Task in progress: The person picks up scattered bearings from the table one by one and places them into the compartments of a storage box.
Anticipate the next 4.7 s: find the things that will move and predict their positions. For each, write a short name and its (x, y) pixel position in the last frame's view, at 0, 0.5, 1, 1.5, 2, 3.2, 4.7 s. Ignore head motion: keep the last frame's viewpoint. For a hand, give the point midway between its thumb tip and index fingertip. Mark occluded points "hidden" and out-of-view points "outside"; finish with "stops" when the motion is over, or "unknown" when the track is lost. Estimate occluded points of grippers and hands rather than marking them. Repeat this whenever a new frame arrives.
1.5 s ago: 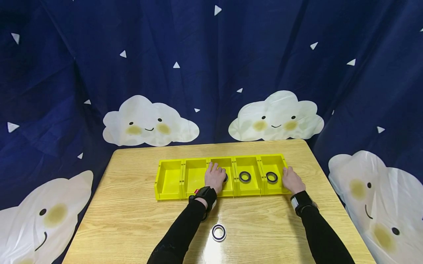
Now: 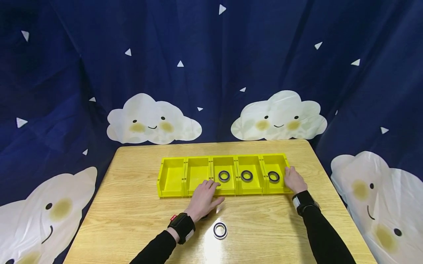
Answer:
black and silver ring bearing: (203, 212) (203, 212) (203, 212) (203, 212) (203, 212) (203, 203) (200, 185)
left hand: (224, 191) (215, 204) (212, 209) (209, 212) (207, 212) (207, 203) (204, 184)

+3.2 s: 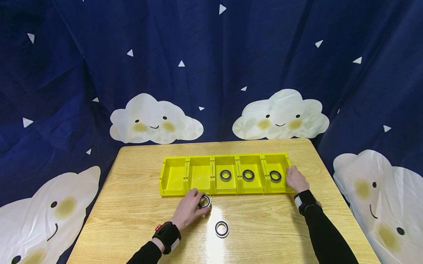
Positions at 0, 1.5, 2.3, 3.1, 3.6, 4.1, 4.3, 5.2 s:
black and silver ring bearing: (204, 202) (202, 184) (201, 179) stops
left hand: (209, 202) (205, 183) (205, 178) (205, 173) (206, 173) (205, 174) (205, 174) (205, 177)

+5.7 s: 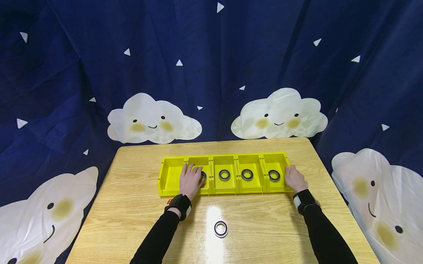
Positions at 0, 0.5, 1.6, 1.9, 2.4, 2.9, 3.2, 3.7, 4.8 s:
black and silver ring bearing: (221, 229) (221, 229) (221, 229) (221, 229) (221, 229) (221, 229) (221, 229) (220, 229) (200, 204)
left hand: (205, 173) (212, 181) (224, 213) (224, 220) (225, 228) (223, 230) (223, 230) (223, 231) (205, 206)

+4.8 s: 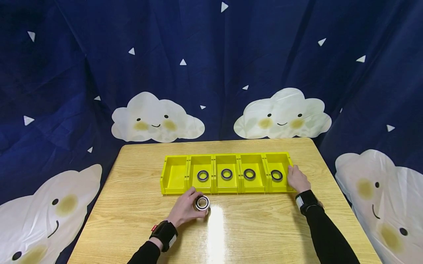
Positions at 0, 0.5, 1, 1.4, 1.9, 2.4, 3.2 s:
black and silver ring bearing: (202, 203) (192, 191) (183, 181) (178, 176) (175, 172) (177, 172) hidden
left hand: (207, 205) (197, 191) (188, 181) (182, 175) (179, 170) (180, 170) unknown

